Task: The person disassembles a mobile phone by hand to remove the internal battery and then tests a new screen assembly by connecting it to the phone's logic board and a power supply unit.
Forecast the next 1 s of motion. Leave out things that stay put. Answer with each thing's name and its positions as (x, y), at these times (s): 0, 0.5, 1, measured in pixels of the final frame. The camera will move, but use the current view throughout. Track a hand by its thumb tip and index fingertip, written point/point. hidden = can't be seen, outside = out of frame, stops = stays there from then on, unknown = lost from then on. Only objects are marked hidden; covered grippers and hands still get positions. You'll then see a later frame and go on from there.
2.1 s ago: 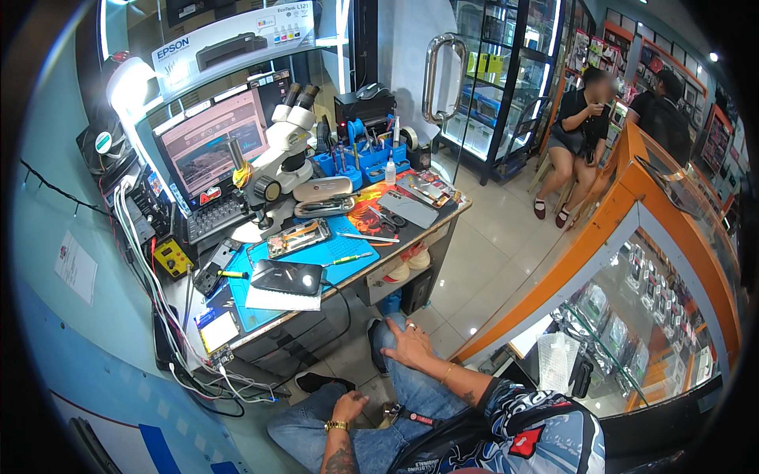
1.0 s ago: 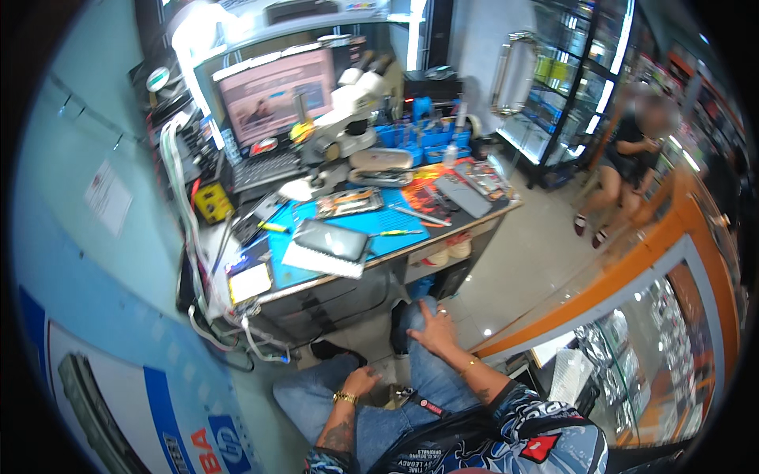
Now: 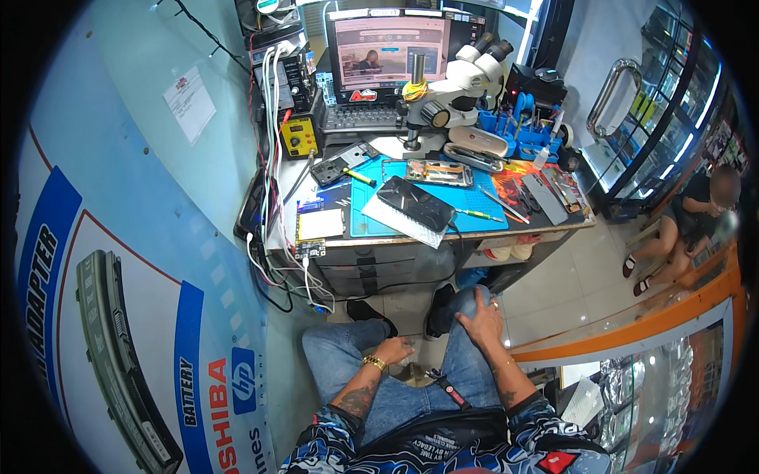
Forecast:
right hand: (459, 318)/(481, 287) (478, 273)/(497, 242) (423, 232)/(426, 183)

